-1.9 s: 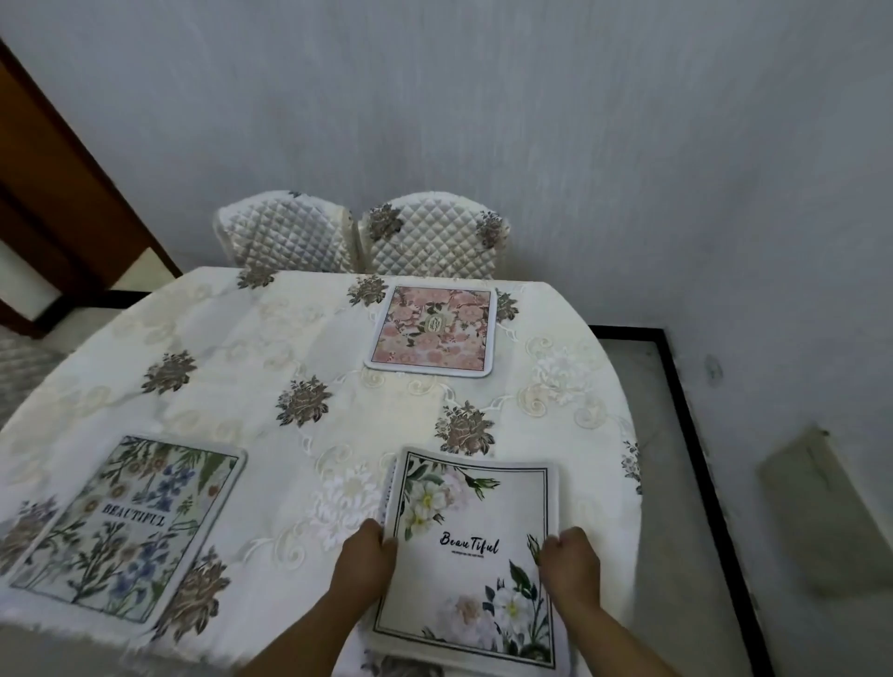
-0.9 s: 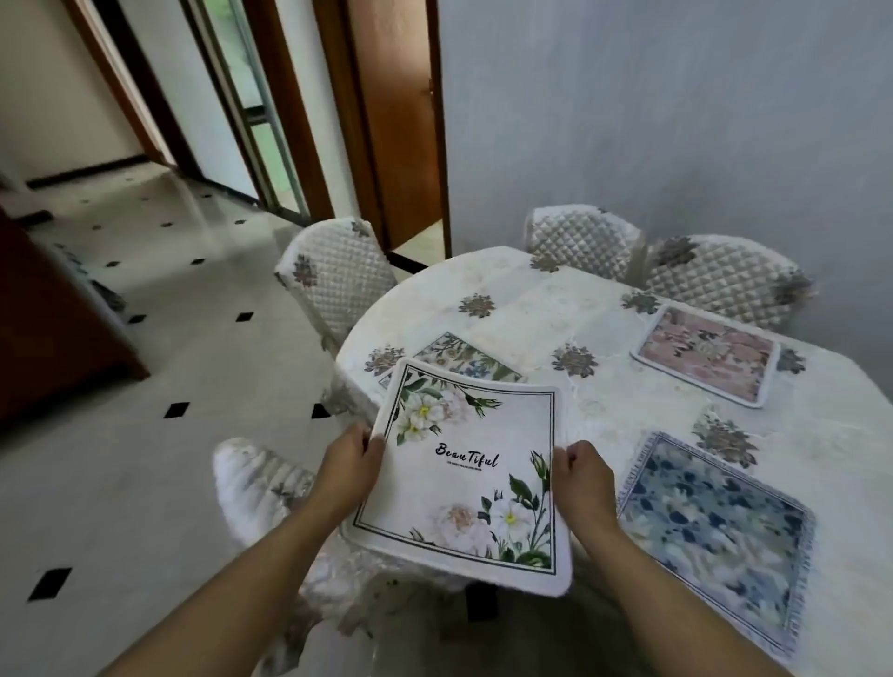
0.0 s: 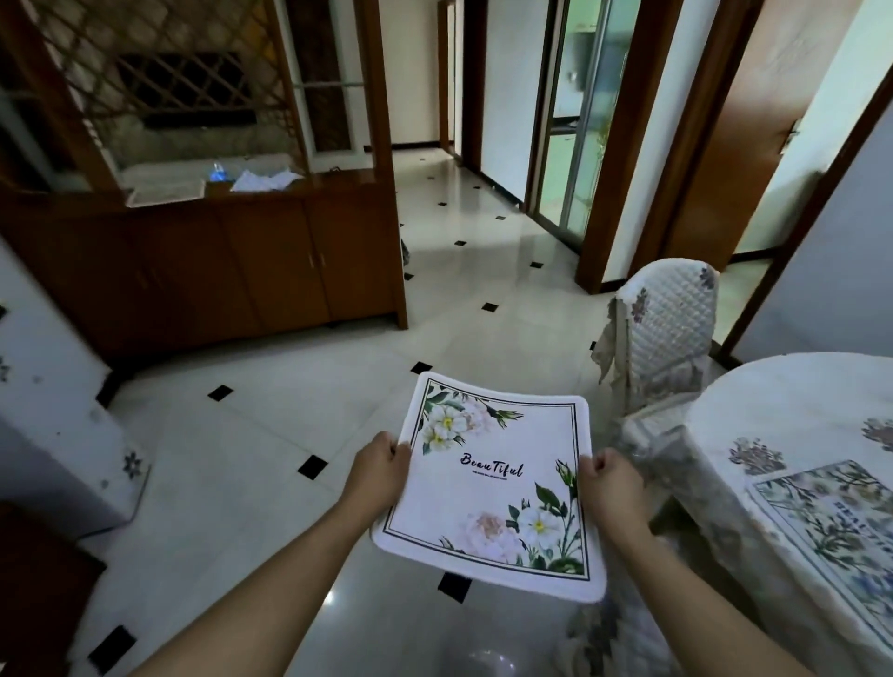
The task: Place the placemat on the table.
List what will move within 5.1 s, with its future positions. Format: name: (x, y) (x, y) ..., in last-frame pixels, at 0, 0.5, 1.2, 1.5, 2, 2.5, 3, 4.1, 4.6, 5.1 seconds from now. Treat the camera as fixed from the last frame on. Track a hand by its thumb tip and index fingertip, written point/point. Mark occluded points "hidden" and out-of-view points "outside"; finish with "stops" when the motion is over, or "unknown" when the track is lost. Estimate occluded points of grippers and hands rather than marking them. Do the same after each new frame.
white floral placemat: (490, 482) (476, 370) (527, 262) (591, 247) (683, 233) (754, 263) (818, 335) (846, 383) (846, 390) (836, 406)
left hand: (403, 441)/(394, 461) (414, 358)/(412, 372) (487, 249)/(481, 254) (558, 232)/(551, 236) (666, 214)/(658, 218) (786, 251)/(770, 246) (866, 320)/(854, 322) (830, 369)/(856, 387) (872, 395)/outside outside
right hand: (588, 460)/(591, 485) (537, 348)/(538, 359) (578, 261)/(573, 268) (643, 253)/(637, 259) (728, 249)/(716, 254) (759, 288)/(745, 290) (807, 366)/(793, 365) (823, 372)/(837, 392) (856, 398)/(878, 419) (876, 433)/outside

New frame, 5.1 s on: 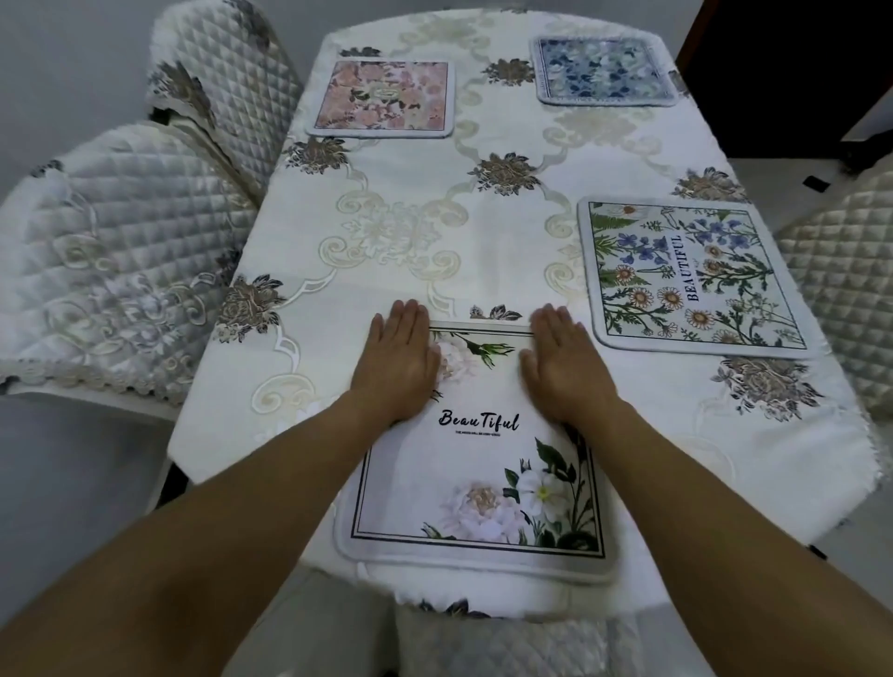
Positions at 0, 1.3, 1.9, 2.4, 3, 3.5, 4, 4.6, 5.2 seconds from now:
white floral placemat: (479, 436) (472, 412) stops
left hand: (431, 348)/(418, 312) outside unknown
right hand: (528, 349)/(542, 311) outside unknown

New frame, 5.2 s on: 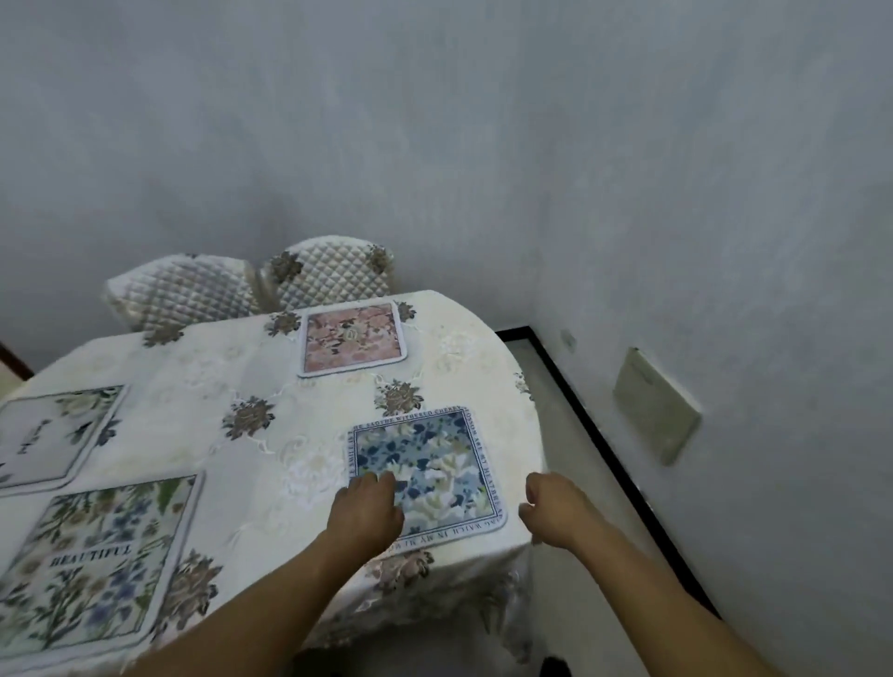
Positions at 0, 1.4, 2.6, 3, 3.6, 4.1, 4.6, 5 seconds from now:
blue floral placemat: (423, 472) (453, 378) (506, 232) (459, 206) (366, 207) (300, 234) (288, 259) (228, 292)
left hand: (396, 505)/(385, 489) (398, 376)/(397, 386) (470, 228)/(473, 232) (437, 203)/(441, 207) (358, 217)/(366, 222) (324, 248)/(334, 242) (331, 258)/(339, 253) (274, 292)/(282, 286)
right hand: (527, 507)/(535, 505) (504, 351)/(508, 353) (533, 205)/(537, 211) (469, 188)/(476, 190) (352, 182)/(362, 180) (255, 220)/(264, 216) (229, 263)/(232, 254) (166, 300)/(167, 288)

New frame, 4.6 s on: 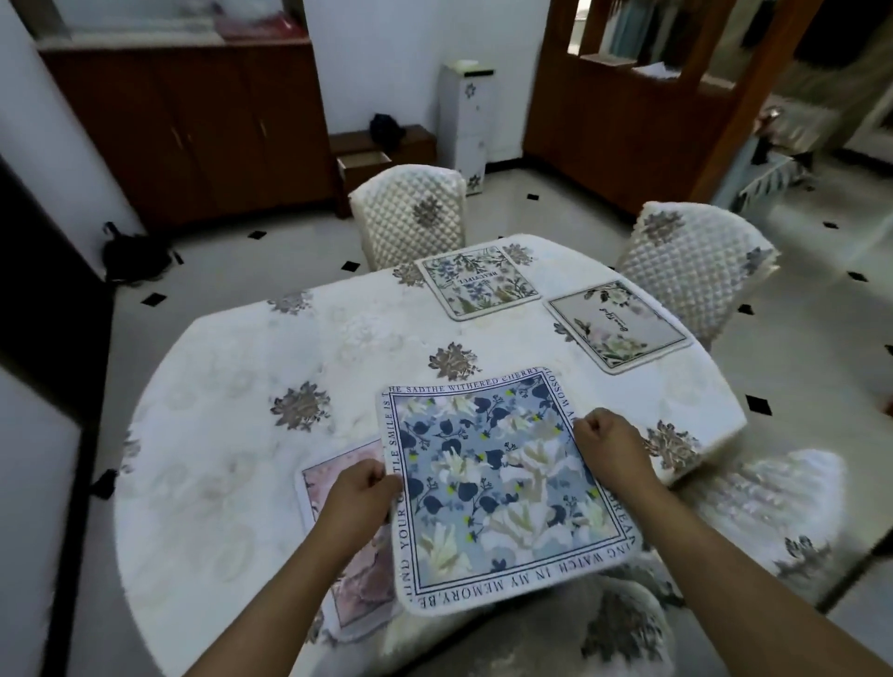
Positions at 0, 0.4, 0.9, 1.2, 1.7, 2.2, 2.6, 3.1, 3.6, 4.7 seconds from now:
blue floral placemat: (498, 480) (570, 433) (584, 426) (572, 426) (568, 428) (569, 428) (563, 434) (571, 426) stops
left hand: (397, 479)/(383, 496) (492, 438)/(486, 449) (533, 439)/(531, 451) (520, 444)/(516, 450) (575, 477)/(552, 455) (536, 400)/(517, 380) (498, 396)/(471, 388) (558, 462)/(516, 455) (594, 400)/(572, 396) (747, 329)/(719, 325)
right hand: (579, 422)/(596, 441) (630, 388)/(649, 399) (622, 383)/(634, 393) (617, 390)/(625, 396) (586, 471)/(570, 444) (539, 394)/(525, 376) (572, 378)/(565, 356) (626, 440)/(617, 410) (683, 384)/(683, 375) (797, 317)/(798, 310)

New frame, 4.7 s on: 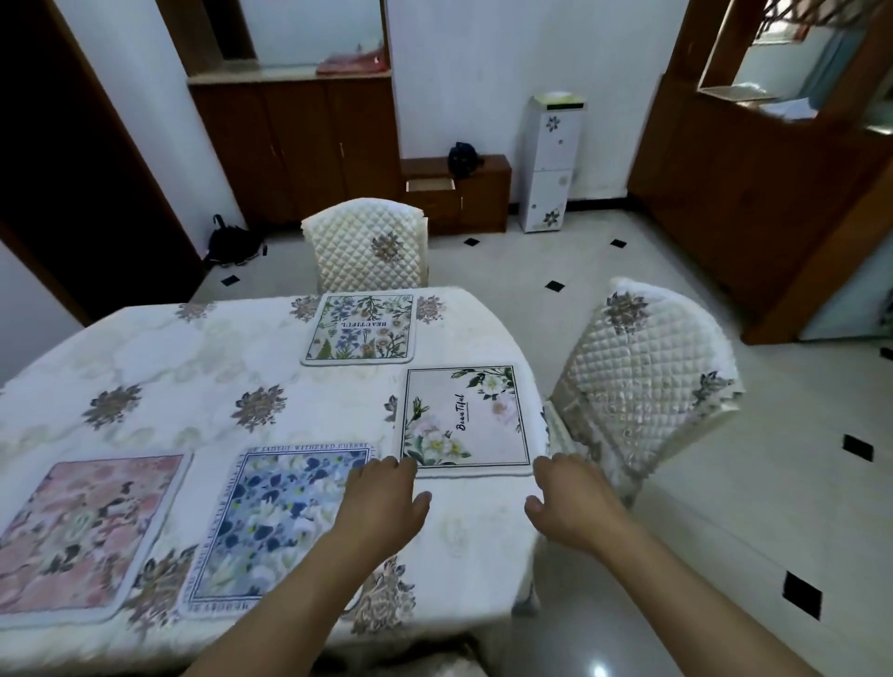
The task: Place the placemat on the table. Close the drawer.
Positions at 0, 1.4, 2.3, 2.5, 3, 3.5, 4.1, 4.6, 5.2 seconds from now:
left hand: (428, 486)/(412, 466) (792, 312)/(766, 307) (739, 199)/(722, 199) (702, 187)/(689, 189) (615, 140)/(603, 141) (543, 122)/(533, 124) (463, 112)/(455, 115) (441, 123)/(437, 125) (423, 184)/(421, 188)
right hand: (532, 494)/(545, 485) (879, 324)/(885, 326) (790, 188)/(790, 191) (748, 172)/(748, 174) (653, 131)/(656, 133) (565, 115)/(566, 117) (483, 110)/(484, 112) (454, 124)/(455, 124) (443, 184)/(443, 180)

